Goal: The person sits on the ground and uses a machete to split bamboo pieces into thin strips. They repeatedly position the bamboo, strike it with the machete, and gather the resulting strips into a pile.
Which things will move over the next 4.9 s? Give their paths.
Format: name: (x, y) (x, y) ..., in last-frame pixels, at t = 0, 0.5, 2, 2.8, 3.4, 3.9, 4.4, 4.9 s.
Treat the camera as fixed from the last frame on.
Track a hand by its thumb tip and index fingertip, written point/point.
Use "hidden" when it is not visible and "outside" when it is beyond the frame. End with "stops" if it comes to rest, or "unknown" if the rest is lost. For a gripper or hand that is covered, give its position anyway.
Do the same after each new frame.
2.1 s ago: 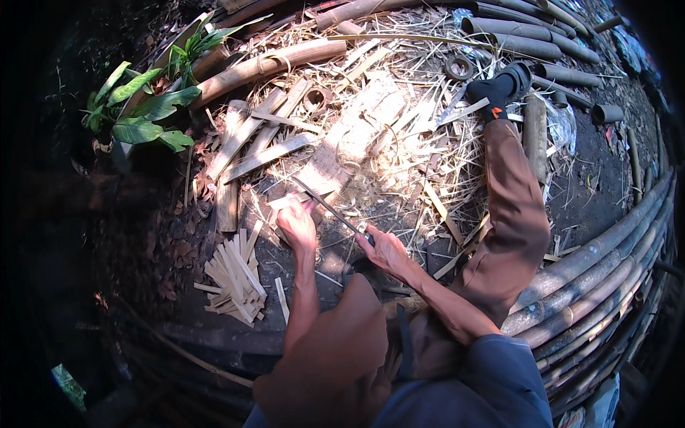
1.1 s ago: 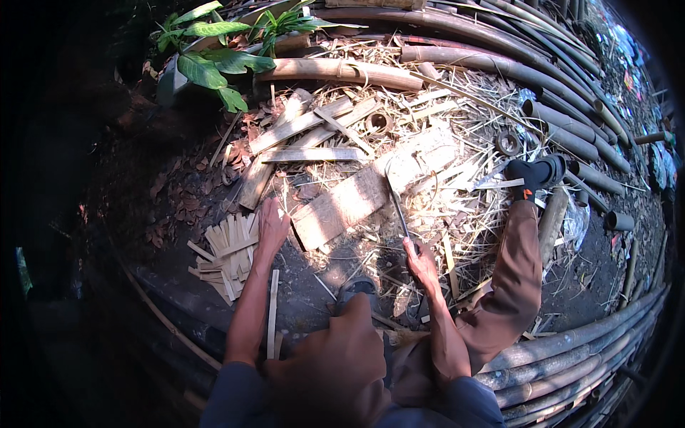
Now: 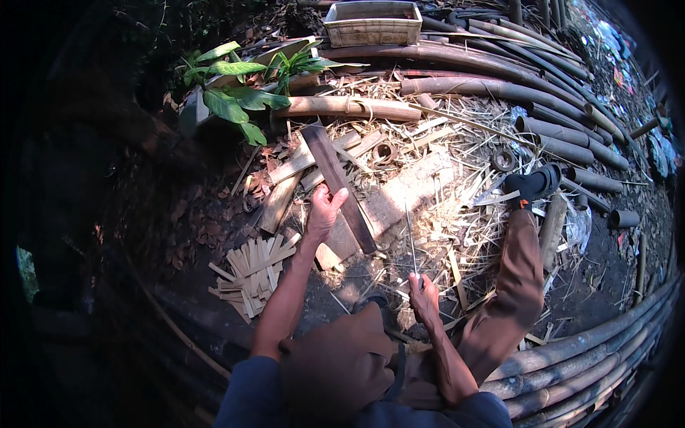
machete: (412, 246) (400, 206) (396, 257) (382, 253) (348, 227) (372, 245) (394, 237) (401, 188)
bamboo slat: (338, 188) (371, 202) (364, 200) (317, 215) (345, 213) (348, 205) (349, 192) (375, 198)
left hand: (346, 189)/(349, 188) (368, 198)/(365, 193) (374, 209)/(373, 207) (282, 222)/(295, 222) (322, 209)/(318, 215) (330, 193)/(324, 195) (350, 174)/(343, 158) (382, 191)/(380, 185)
right hand: (414, 276)/(417, 287) (412, 258)/(408, 259) (401, 279)/(404, 285) (393, 286)/(396, 288) (374, 264)/(380, 268) (384, 275)/(387, 278) (411, 269)/(409, 273) (424, 241)/(414, 222)

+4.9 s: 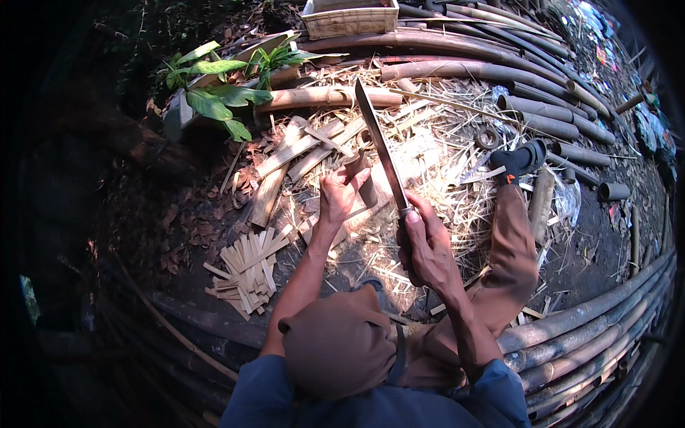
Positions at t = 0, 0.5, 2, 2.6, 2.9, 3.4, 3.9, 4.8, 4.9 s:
machete: (385, 166) (382, 178) (379, 219) (330, 206) (356, 209) (372, 221) (344, 220) (396, 222) (386, 225)
bamboo slat: (362, 180) (369, 190) (338, 185) (337, 199) (332, 191) (319, 189) (346, 213) (313, 189) (317, 192)
left hand: (368, 172)/(366, 167) (377, 187)/(380, 180) (314, 155)/(317, 148) (274, 189)/(301, 193) (272, 182)/(300, 176) (315, 176)/(320, 173) (348, 235)/(352, 228) (330, 188)/(339, 188) (328, 191)/(337, 190)
right hand: (412, 215)/(401, 198) (399, 210)/(390, 198) (399, 252)/(408, 244) (350, 242)/(356, 247) (365, 243)/(369, 252) (380, 249)/(387, 258) (384, 234)/(396, 228) (399, 250)/(407, 251) (392, 261)/(400, 257)

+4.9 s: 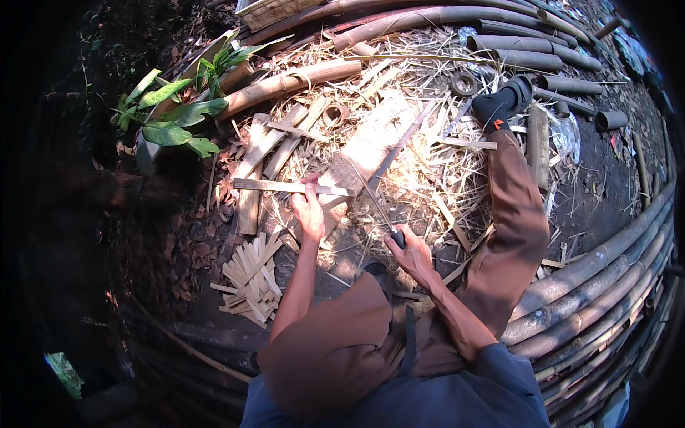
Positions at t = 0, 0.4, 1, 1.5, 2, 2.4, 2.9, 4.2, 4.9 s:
machete: (376, 203) (313, 209) (304, 213) (346, 216) (332, 204) (409, 116) (440, 127) (345, 167) (348, 168)
bamboo slat: (293, 187) (285, 198) (290, 202) (286, 207) (309, 230) (314, 232) (303, 240) (348, 189) (346, 189)
left hand: (305, 183)/(314, 179) (231, 197)/(251, 201) (236, 204)/(255, 212) (271, 198)/(279, 199) (310, 219)/(311, 215) (321, 261)/(324, 239) (302, 270)/(313, 253) (336, 183)/(357, 182) (340, 183)/(357, 176)
right hand: (390, 240)/(399, 234) (343, 243)/(350, 241) (338, 240)/(348, 244) (364, 237)/(374, 240) (371, 235)/(379, 223) (425, 165)/(431, 163) (442, 167)/(445, 170) (375, 199)/(366, 220) (377, 203)/(358, 203)

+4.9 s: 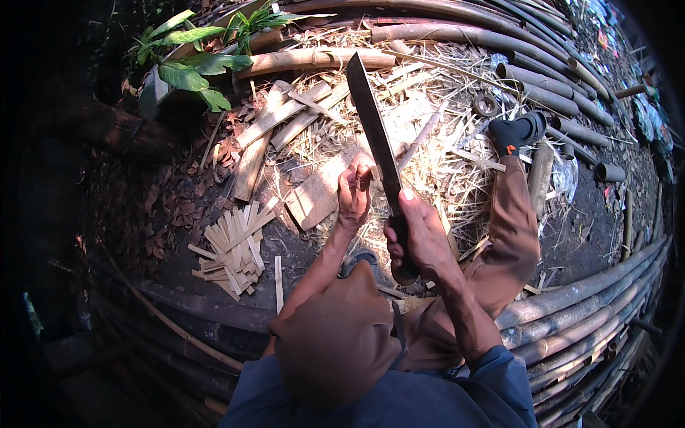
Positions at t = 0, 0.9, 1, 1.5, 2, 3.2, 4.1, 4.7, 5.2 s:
machete: (380, 152) (358, 133) (362, 133) (317, 180) (319, 193) (321, 204) (380, 154) (373, 153) (370, 151)
bamboo slat: (364, 173) (364, 175) (368, 178) (326, 196) (307, 192) (298, 189) (347, 160) (366, 171) (364, 172)
left hand: (362, 166)/(376, 163) (355, 166)/(372, 177) (353, 168)/(368, 180) (292, 193)/(305, 209) (240, 201)/(258, 212) (227, 193)/(246, 204) (357, 167)/(357, 162) (368, 179)/(362, 163) (366, 178)/(368, 166)
right hand: (404, 192)/(379, 188) (383, 202)/(378, 178) (380, 206)/(377, 181) (347, 226)/(349, 227) (339, 231)/(341, 242) (356, 230)/(361, 236) (402, 196)/(386, 204) (398, 188)/(379, 210) (392, 192)/(369, 198)

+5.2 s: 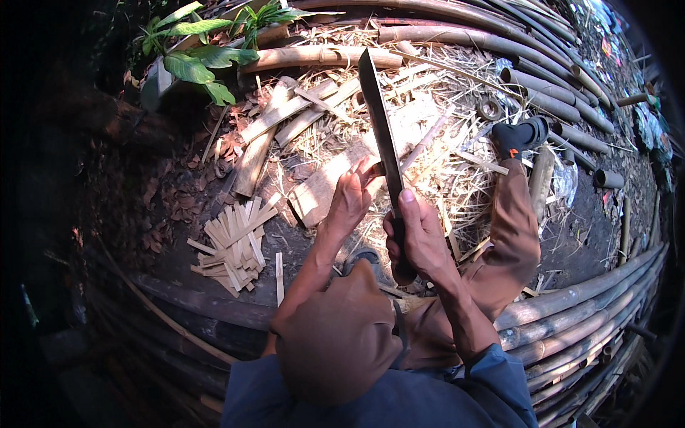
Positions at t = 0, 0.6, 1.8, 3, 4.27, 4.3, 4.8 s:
machete: (385, 150) (370, 132) (387, 137) (367, 175) (397, 202) (393, 204) (365, 208)
bamboo slat: (375, 170) (372, 168) (397, 133) (379, 122) (326, 165) (327, 169) (318, 175)
left hand: (376, 177)/(379, 165) (361, 179)/(379, 155) (419, 135)/(402, 122) (405, 93)/(393, 109) (228, 139)/(252, 134) (247, 150)/(267, 144) (276, 164)/(295, 165)
right hand: (406, 191)/(382, 196) (390, 197)/(388, 169) (390, 183)/(390, 170) (374, 198)/(374, 196) (393, 236)/(401, 217) (392, 238)/(399, 219) (366, 231)/(373, 239)

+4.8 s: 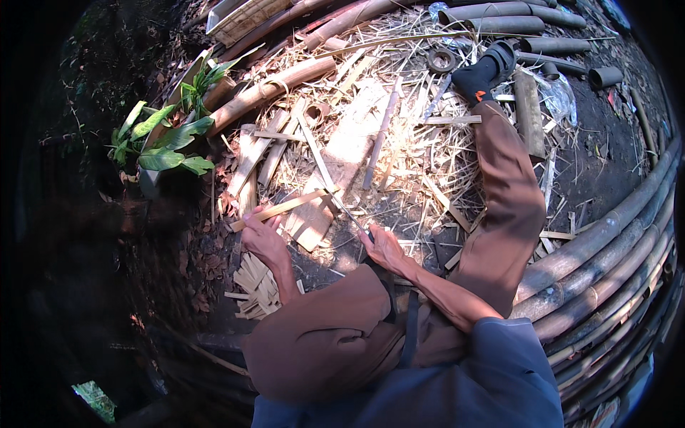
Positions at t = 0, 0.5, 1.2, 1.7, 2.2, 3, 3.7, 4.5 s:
machete: (349, 214) (352, 202) (403, 151) (413, 165) (335, 196) (325, 201) (356, 190) (380, 148)
bamboo slat: (284, 207) (276, 199) (354, 212) (287, 192) (305, 190) (303, 180) (284, 180) (307, 226)
left hand: (241, 214)/(262, 207) (267, 192)/(271, 183) (274, 236)/(301, 234) (239, 220)/(251, 215) (253, 205)/(268, 205) (244, 195)/(260, 194) (258, 178)/(262, 167) (317, 254)/(321, 237)
right hand: (357, 236)/(369, 240) (372, 226)/(380, 224) (404, 165)/(410, 152) (402, 188)/(414, 178) (347, 231)/(356, 230) (353, 226)/(363, 224) (371, 214)/(379, 218) (409, 179)/(417, 181)

